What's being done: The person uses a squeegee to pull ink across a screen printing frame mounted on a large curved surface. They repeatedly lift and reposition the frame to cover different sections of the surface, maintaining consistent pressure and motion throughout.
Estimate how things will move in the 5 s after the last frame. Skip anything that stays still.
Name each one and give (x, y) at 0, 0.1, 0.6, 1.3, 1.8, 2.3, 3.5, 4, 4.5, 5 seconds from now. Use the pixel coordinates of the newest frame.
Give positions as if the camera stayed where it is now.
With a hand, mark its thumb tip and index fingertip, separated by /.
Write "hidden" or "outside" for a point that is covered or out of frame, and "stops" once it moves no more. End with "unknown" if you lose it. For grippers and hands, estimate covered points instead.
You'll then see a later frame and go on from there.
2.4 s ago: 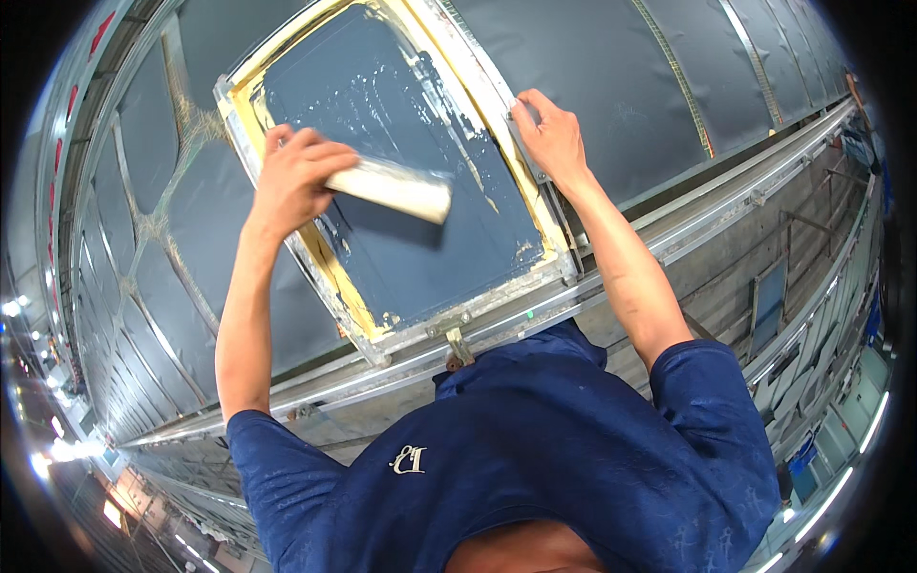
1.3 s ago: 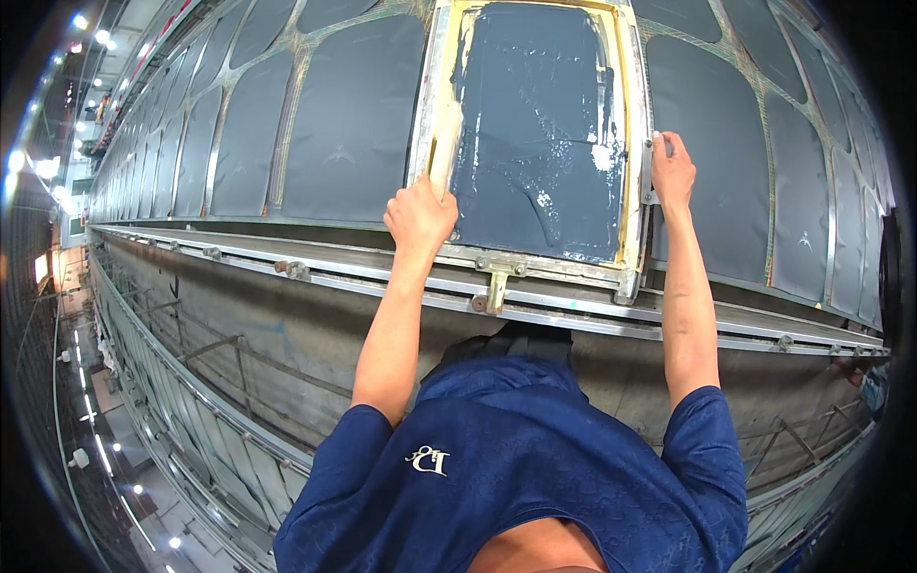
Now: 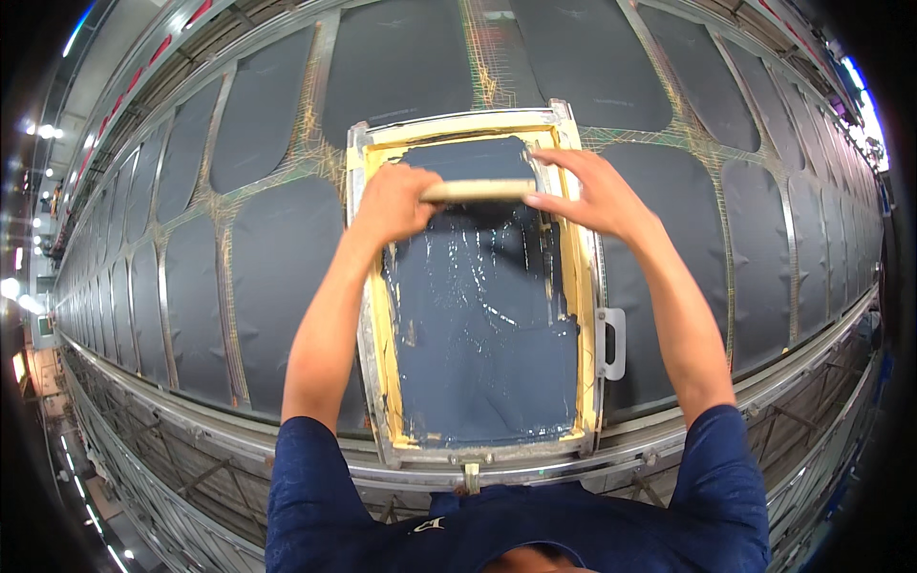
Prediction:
wooden-handled squeegee: (473, 192) (478, 150) (471, 135) (497, 412) (479, 173) (472, 132) (494, 416) (323, 400) (321, 420) (297, 215)
metal screen printing frame: (477, 294) (477, 294) (477, 294) (477, 294) (477, 294) (477, 294) (486, 286) (329, 291) (326, 296) (316, 302)
left hand: (435, 206)/(438, 195) (441, 170)/(439, 156) (445, 164)/(438, 140) (459, 416)/(464, 412) (449, 196)/(442, 175) (447, 153)/(437, 130) (456, 420)/(458, 415) (306, 406)/(304, 398) (290, 417)/(296, 410) (270, 230)/(272, 218)
right hand: (538, 202)/(543, 159) (509, 172)/(513, 141) (508, 157)/(512, 140) (536, 411)/(537, 403) (515, 193)/(521, 172) (511, 149)/(512, 131) (626, 278)/(630, 277) (436, 289)/(445, 286) (419, 297)/(431, 292) (333, 239)/(348, 207)

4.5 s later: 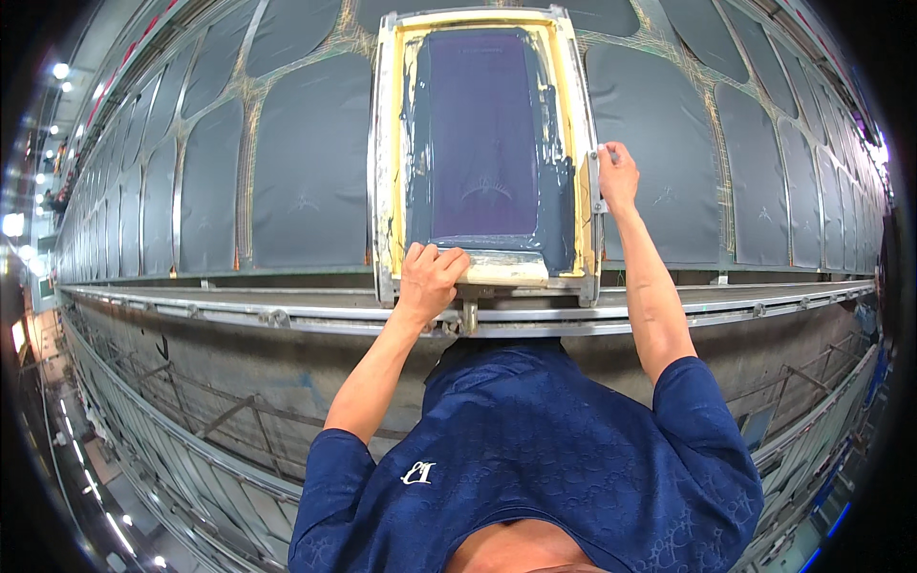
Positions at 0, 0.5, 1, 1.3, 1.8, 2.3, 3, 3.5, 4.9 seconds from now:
wooden-handled squeegee: (494, 268) (486, 62) (478, 19) (484, 65) (496, 243) (481, 41) (481, 31) (499, 225) (312, 277)
metal screen printing frame: (484, 150) (483, 149) (483, 149) (483, 149) (483, 149) (483, 149) (483, 149) (483, 149) (334, 156)
left hand: (443, 273)/(464, 256) (444, 72)/(455, 59) (459, 35)/(456, 20) (462, 81)/(458, 64) (466, 250)/(462, 239) (455, 56)/(454, 39) (458, 48)/(456, 27) (469, 232)/(466, 221) (285, 281)/(289, 272)
right hand: (602, 147)/(605, 149) (560, 73)/(567, 56) (501, 35)/(506, 23) (509, 84)/(516, 70) (523, 250)/(527, 238) (508, 59)/(510, 47) (509, 50)/(515, 38) (527, 236)/(529, 217) (425, 135)/(435, 139)

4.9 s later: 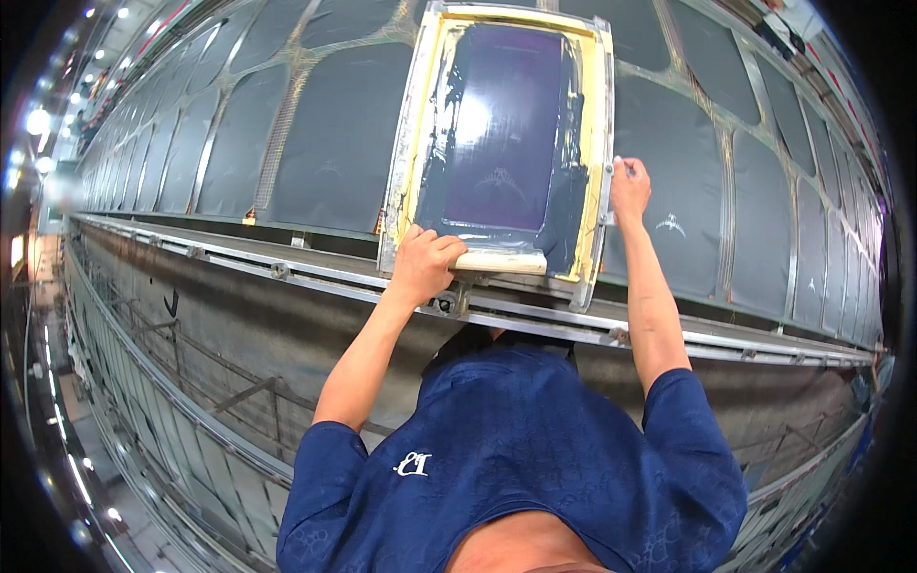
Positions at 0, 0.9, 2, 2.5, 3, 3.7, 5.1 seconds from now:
wooden-handled squeegee: (490, 262) (530, 52) (502, 235) (520, 66) (522, 29) (505, 221) (322, 242)
metal screen printing frame: (502, 143) (507, 156) (507, 156) (507, 156) (507, 156) (507, 156) (363, 137)
left hand: (448, 260)/(462, 250) (495, 60)/(500, 52) (474, 235)/(471, 229) (495, 77)/(493, 63) (504, 35)/(501, 23) (475, 223)/(476, 215) (294, 243)/(299, 232)
right hand: (619, 158)/(620, 164) (554, 54)/(558, 33) (525, 245)/(530, 236) (539, 84)/(543, 72) (542, 43)/(550, 34) (526, 235)/(537, 222) (440, 124)/(450, 131)

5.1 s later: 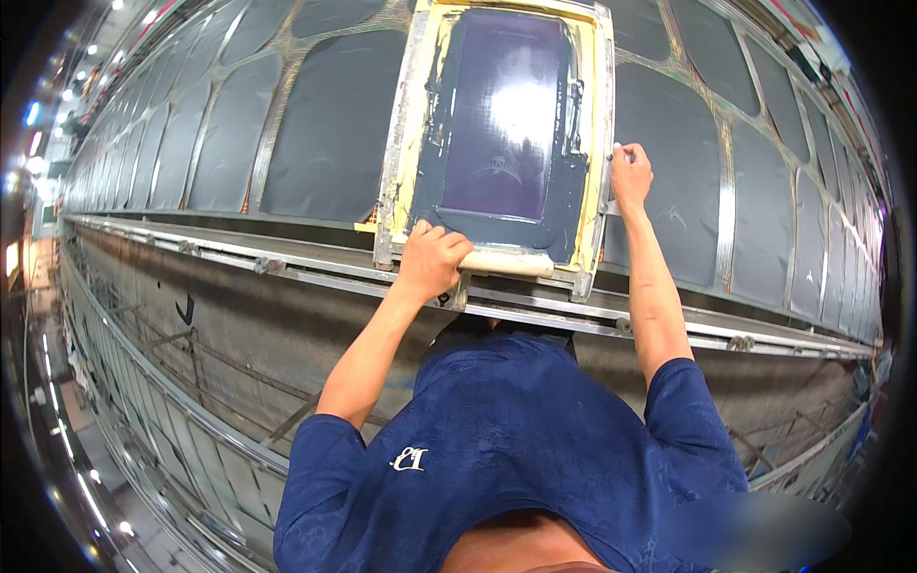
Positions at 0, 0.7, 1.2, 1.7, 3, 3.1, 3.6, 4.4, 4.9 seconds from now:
wooden-handled squeegee: (499, 262) (515, 86) (524, 20) (517, 105) (526, 15) (523, 21) (508, 172) (498, 225) (330, 206)
metal screen printing frame: (502, 136) (505, 149) (505, 149) (505, 149) (505, 149) (505, 149) (505, 149) (518, 143) (369, 121)
left hand: (453, 261)/(466, 249) (473, 82)/(487, 73) (499, 28)/(503, 15) (487, 112)/(491, 98) (501, 26)/(504, 12) (500, 30)/(503, 15) (477, 179)/(478, 168) (454, 230)/(464, 218) (300, 216)/(305, 202)
right hand: (619, 146)/(622, 154) (590, 93)/(600, 81) (546, 34)/(550, 26) (538, 123)/(544, 111) (549, 32)/(553, 26) (546, 39)/(551, 31) (533, 189)/(538, 175) (630, 144)/(632, 149) (459, 117)/(467, 118)

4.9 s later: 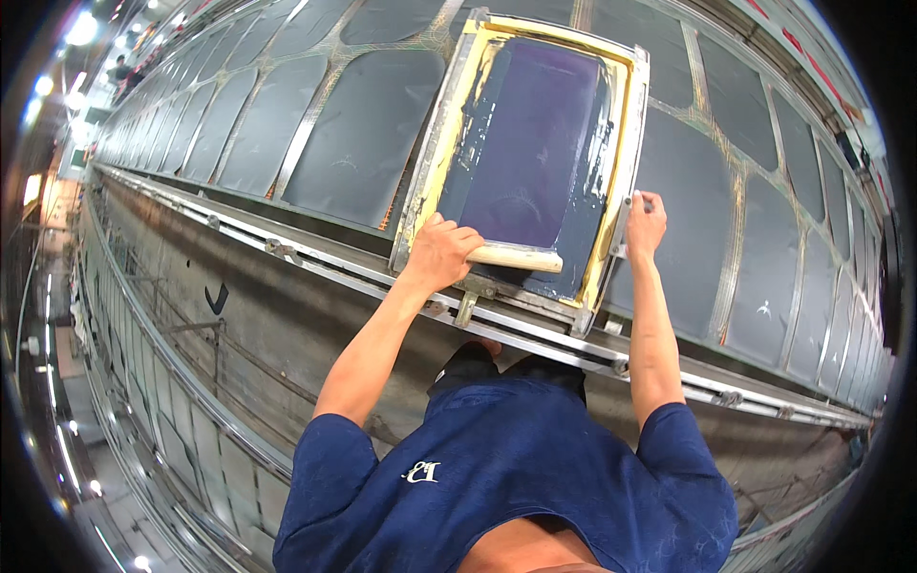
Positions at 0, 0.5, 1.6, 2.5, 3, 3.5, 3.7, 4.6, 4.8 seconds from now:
wooden-handled squeegee: (506, 256) (501, 254) (547, 80) (494, 185) (544, 55) (546, 84) (531, 166) (505, 254) (439, 226)
metal screen printing frame: (527, 165) (522, 175) (519, 173) (519, 173) (519, 173) (519, 173) (519, 173) (531, 170) (466, 141)
left hand: (463, 257)/(477, 245) (461, 245)/(474, 240) (523, 85)/(527, 72) (475, 191)/(475, 179) (525, 63)/(527, 49) (524, 90)/(525, 73) (503, 170)/(506, 156) (458, 257)/(470, 247) (402, 233)/(411, 220)
right hand: (637, 196)/(637, 197) (626, 200)/(630, 200) (567, 101)/(575, 92) (528, 208)/(529, 204) (567, 73)/(568, 64) (567, 103)/(572, 94) (551, 183)/(557, 172) (652, 187)/(652, 200) (581, 157)/(583, 169)

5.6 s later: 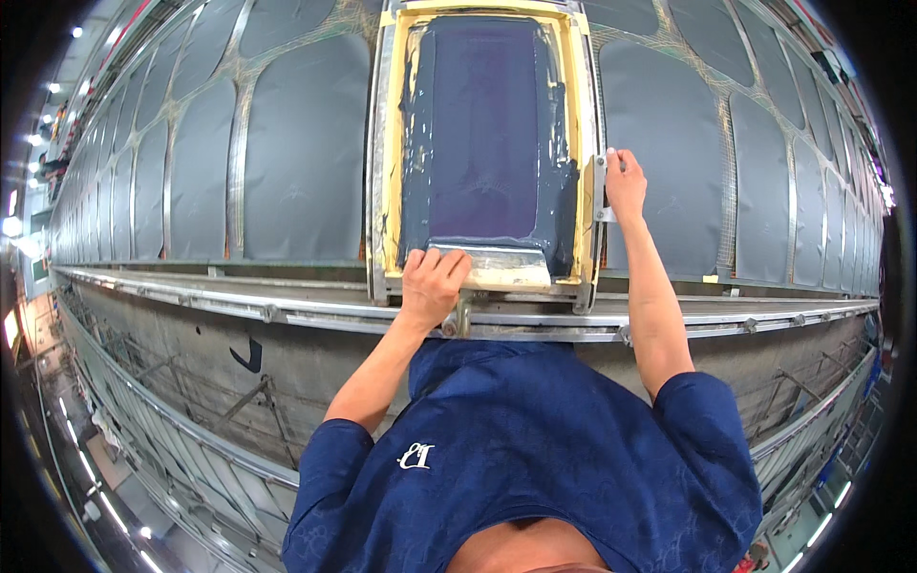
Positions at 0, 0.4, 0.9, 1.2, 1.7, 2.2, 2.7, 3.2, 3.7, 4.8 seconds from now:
wooden-handled squeegee: (494, 268) (495, 72) (497, 29) (503, 176) (495, 261) (472, 245) (492, 254) (494, 251) (503, 270) (484, 2)
left hand: (447, 274)/(465, 257) (445, 76)/(465, 64) (470, 40)/(467, 27) (461, 171)/(470, 169) (462, 268)/(471, 246) (461, 275)/(475, 258) (476, 290)/(491, 276) (477, 284)/(490, 281) (476, 283)/(481, 270) (458, 16)/outside
right hand: (611, 150)/(612, 155) (624, 263)/(637, 240) (610, 336)/(615, 323) (589, 315)/(590, 303) (600, 306)/(620, 295) (640, 334)/(663, 328) (648, 349)/(668, 344) (648, 343)/(667, 339) (654, 291)/(669, 280) (512, 19)/(516, 9)

